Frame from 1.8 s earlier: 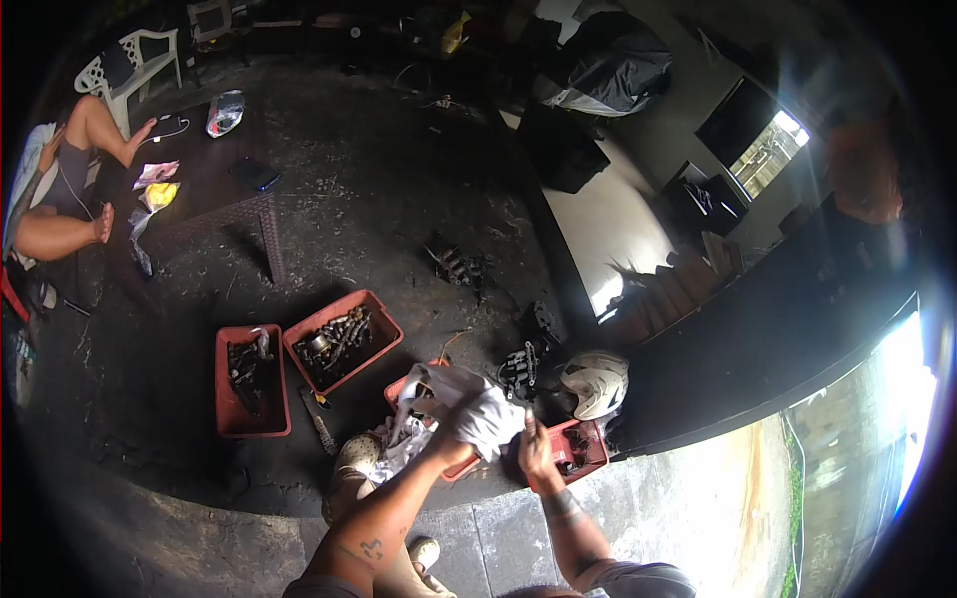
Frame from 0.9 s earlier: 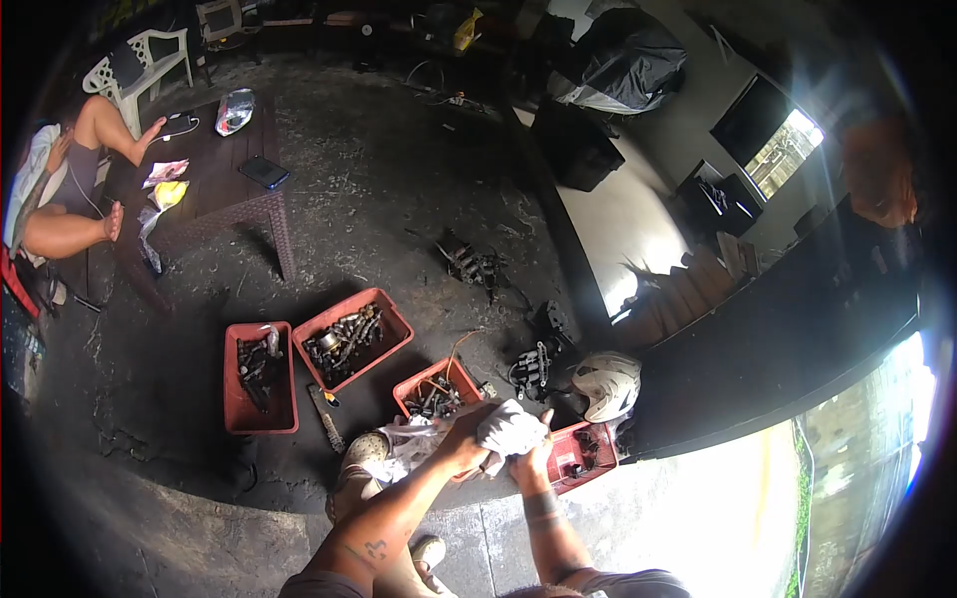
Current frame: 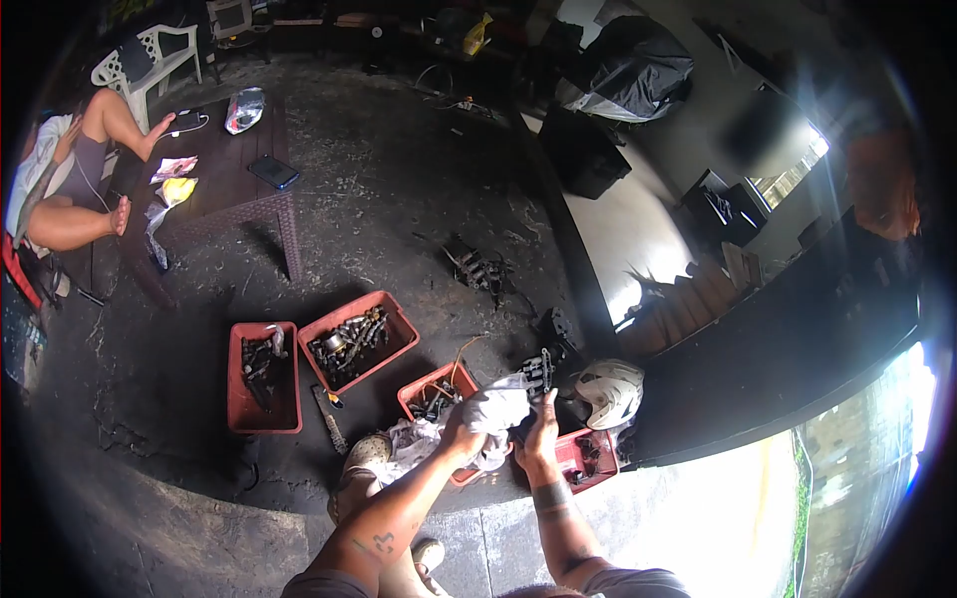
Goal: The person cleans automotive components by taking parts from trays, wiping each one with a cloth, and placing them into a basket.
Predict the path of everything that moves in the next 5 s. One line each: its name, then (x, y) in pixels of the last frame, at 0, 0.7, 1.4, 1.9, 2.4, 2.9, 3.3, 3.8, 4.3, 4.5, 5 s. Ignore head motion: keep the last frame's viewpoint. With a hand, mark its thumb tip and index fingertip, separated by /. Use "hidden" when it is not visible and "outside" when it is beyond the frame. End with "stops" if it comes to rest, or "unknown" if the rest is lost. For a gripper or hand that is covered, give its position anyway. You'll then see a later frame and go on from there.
white cloth rag: (495, 410) (499, 411) (500, 407) (482, 403) (489, 405) (490, 426) (430, 397) (437, 423) (446, 440) (448, 434) (439, 432)
black ignition coil: (526, 423) hidden hidden (512, 428) (518, 416) (561, 398) (564, 438) (565, 438) (585, 464) stops
left hand: (488, 400)/(499, 399) (499, 420)/(503, 426) (490, 416)/(487, 402) (487, 407)/(483, 396) (503, 420)/(490, 400) (499, 411)/(494, 402) (434, 375)/(424, 367) (448, 429)/(435, 412) (449, 453)/(434, 427) (455, 446)/(439, 422) (444, 443)/(428, 415)
right hand: (549, 391)/(532, 384) (522, 413)/(533, 392) (511, 412)/(530, 395) (526, 408)/(524, 405) (532, 404)/(530, 405) (570, 386)/(560, 384) (579, 422)/(560, 421) (584, 436)/(566, 429) (586, 458)/(584, 464) (504, 455)/(515, 444) (459, 457)/(472, 449)

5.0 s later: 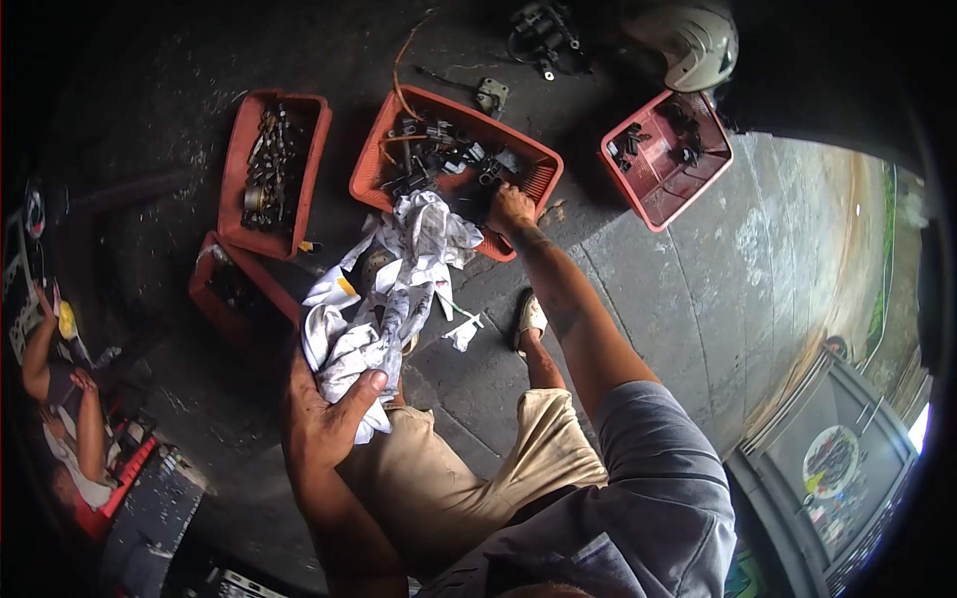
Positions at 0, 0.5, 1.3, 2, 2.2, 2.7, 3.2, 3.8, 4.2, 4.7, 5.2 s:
white cloth rag: (359, 338) (341, 327) (385, 279) (340, 336) (386, 317) (297, 282) (369, 279) (359, 275) (346, 268) (295, 277) (268, 315)
black ignition coil: (490, 194) (491, 244) (450, 261) (436, 306) (462, 312) (501, 348) (473, 325) (426, 286) (413, 298) (401, 309) (387, 327)
left hand: (373, 368)/(325, 314) (344, 347)/(322, 267) (321, 258)/(361, 221) (305, 349)/(311, 257) (353, 344)/(383, 264) (243, 280)/(254, 250) (309, 282)/(319, 242) (322, 267)/(320, 222) (376, 321)/(327, 236) (305, 274)/(269, 254) (252, 332)/(241, 259)
right hand: (492, 209)/(505, 186) (476, 249)/(487, 223) (422, 317)/(425, 220) (415, 360)/(424, 260) (434, 363)/(450, 257) (524, 388)/(544, 263) (392, 322)/(392, 246) (377, 315)/(382, 242) (437, 285)/(392, 236) (423, 304)/(293, 191) (398, 302)/(323, 285)

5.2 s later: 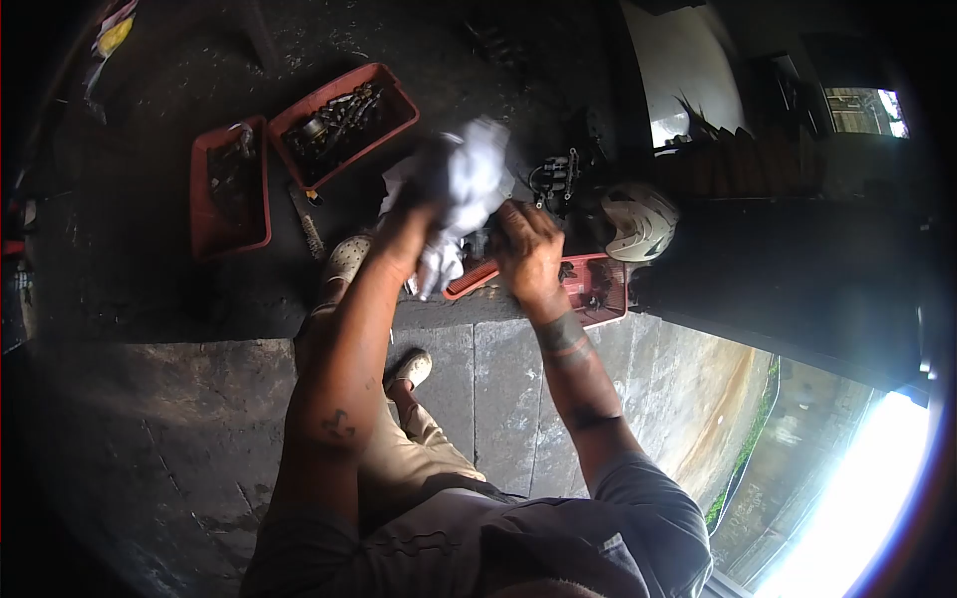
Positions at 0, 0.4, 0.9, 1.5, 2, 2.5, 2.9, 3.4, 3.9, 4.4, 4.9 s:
white cloth rag: (465, 182) (464, 182) (474, 191) (474, 210) (489, 251) (476, 212) (503, 227) (463, 210) (501, 214) (552, 259) (385, 218)
black ignition coil: (495, 233) (500, 236) (514, 227) (515, 217) (522, 254) (556, 240) (541, 257) (634, 387) (615, 284) (545, 309) (593, 304)
left hand: (465, 179)/(470, 153) (469, 171)/(462, 161) (484, 194)/(483, 176) (474, 181)/(490, 199) (498, 236)/(509, 231) (502, 186)/(503, 181) (483, 207)/(497, 201) (469, 194)/(468, 185) (464, 178)/(499, 172) (547, 275)/(557, 251) (390, 173)/(359, 157)
right hand: (503, 228)/(497, 195) (492, 241)/(502, 189) (487, 217)/(515, 190) (526, 197)/(528, 200) (527, 241)/(530, 234) (577, 230)/(556, 226) (539, 251)/(566, 233) (657, 420)/(664, 351) (644, 289)/(646, 279) (550, 297)/(554, 297) (597, 302)/(591, 302)

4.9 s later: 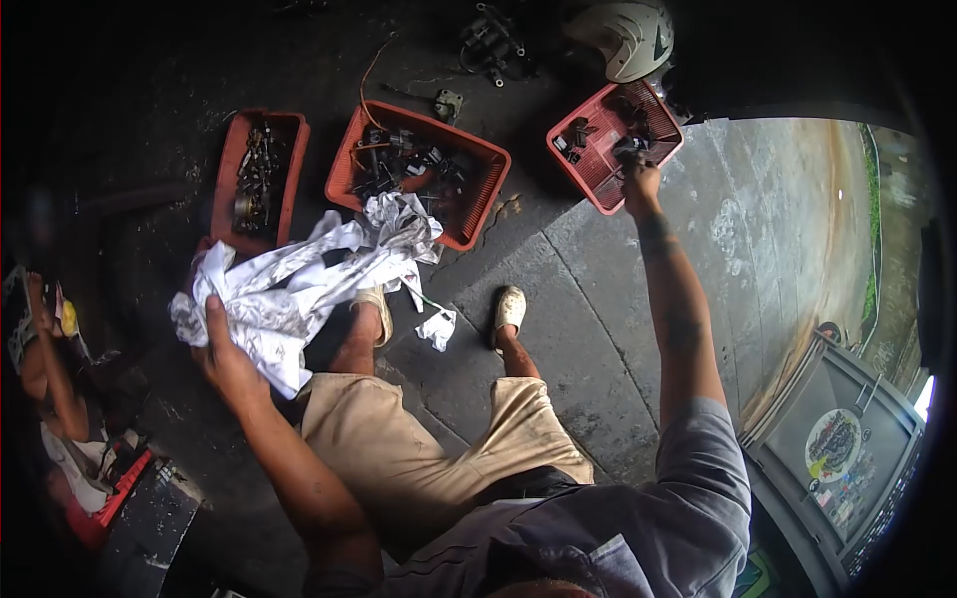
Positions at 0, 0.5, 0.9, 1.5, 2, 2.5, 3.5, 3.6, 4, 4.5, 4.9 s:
white cloth rag: (262, 306) (325, 307) (324, 296) (306, 298) (268, 272) (240, 312) (354, 240) (402, 208) (375, 245) (341, 231) (346, 232)
black ignition coil: hidden hidden hidden hidden (443, 184) (438, 173) (428, 240) (434, 239) (456, 236) (370, 247) (324, 266)
left hand: (211, 291)/(206, 280) (334, 323)/(314, 291) (347, 336)/(311, 296) (324, 340)/(299, 296) (288, 287)/(257, 251) (229, 327)/(212, 313) (372, 252)/(379, 217) (416, 220)/(411, 204) (343, 199)/(363, 214) (355, 233)/(358, 194) (320, 212)/(350, 183)
right hand: (633, 149)/(627, 151) (494, 187)/(493, 168) (446, 185)/(460, 161) (425, 166)/(436, 132) (442, 174)/(448, 156) (422, 180)/(432, 155) (432, 201)/(395, 191) (439, 206)/(411, 195) (451, 217)/(437, 200) (344, 251)/(370, 212) (296, 300)/(311, 224)

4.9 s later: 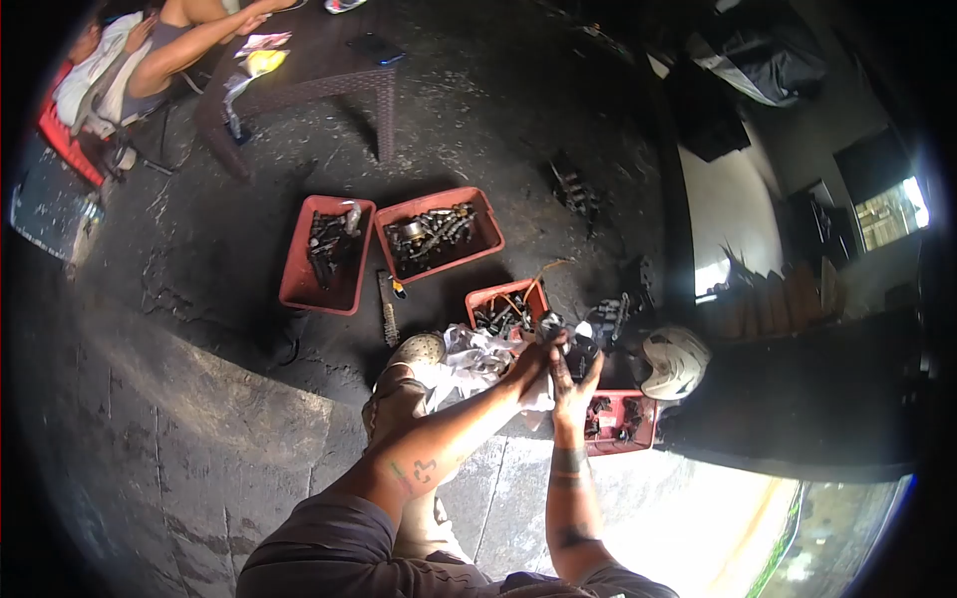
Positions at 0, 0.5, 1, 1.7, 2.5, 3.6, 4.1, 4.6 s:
white cloth rag: (547, 347) (551, 340) (584, 355) (583, 324) (580, 333) (546, 332) (559, 344) (564, 328)
black ignition coil: (577, 356) (638, 380) (642, 370) (648, 351) (631, 350) (579, 377) (602, 357) (639, 340)
left hand: (557, 330)/(570, 333) (562, 335)/(563, 332) (583, 362)/(585, 344) (594, 369)/(595, 348) (598, 352)/(591, 347) (551, 325)/(555, 314) (564, 342)/(566, 338) (581, 337)/(572, 337)
right hand: (553, 352)/(581, 337) (627, 362)/(610, 362) (593, 370)/(561, 354) (612, 349)/(601, 348) (591, 362)/(594, 361) (523, 395)/(544, 366) (567, 366)/(566, 370) (576, 352)/(581, 349)

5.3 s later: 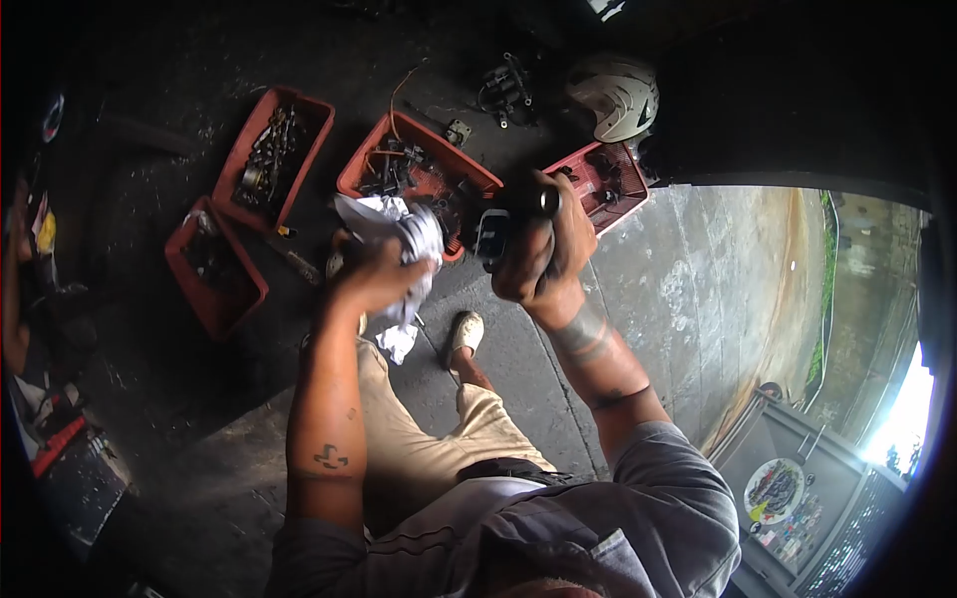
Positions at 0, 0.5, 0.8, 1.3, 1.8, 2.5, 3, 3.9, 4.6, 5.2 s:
white cloth rag: (395, 247) (418, 237) (428, 243) (408, 259) (352, 230) (297, 216) (427, 177) (442, 245) (734, 485) (702, 558)
black ignition coil: (511, 224) (625, 439) (651, 179) (576, 174) (553, 166) hidden hidden hidden hidden hidden
black ignition coil: hidden hidden hidden hidden (465, 191) (437, 212) (450, 221) (537, 284) (701, 480) hidden
left hand: (432, 269)/(399, 253) (427, 252)/(392, 210) (440, 277)/(405, 242) (415, 290)/(390, 251) (366, 258)/(329, 224) (323, 226)/(270, 207) (429, 197)/(417, 146) (429, 220)/(464, 198) (740, 504)/(754, 443) (721, 566)/(730, 540)
right hand: (515, 217)/(520, 176) (600, 366)/(635, 318) (620, 179)/(608, 180) (559, 180)/(568, 173) (456, 218)/(460, 201) (431, 215)/(435, 208) (436, 217)/(451, 175) (480, 316)/(493, 247) (677, 493)/(742, 481) (646, 527)/(700, 434)

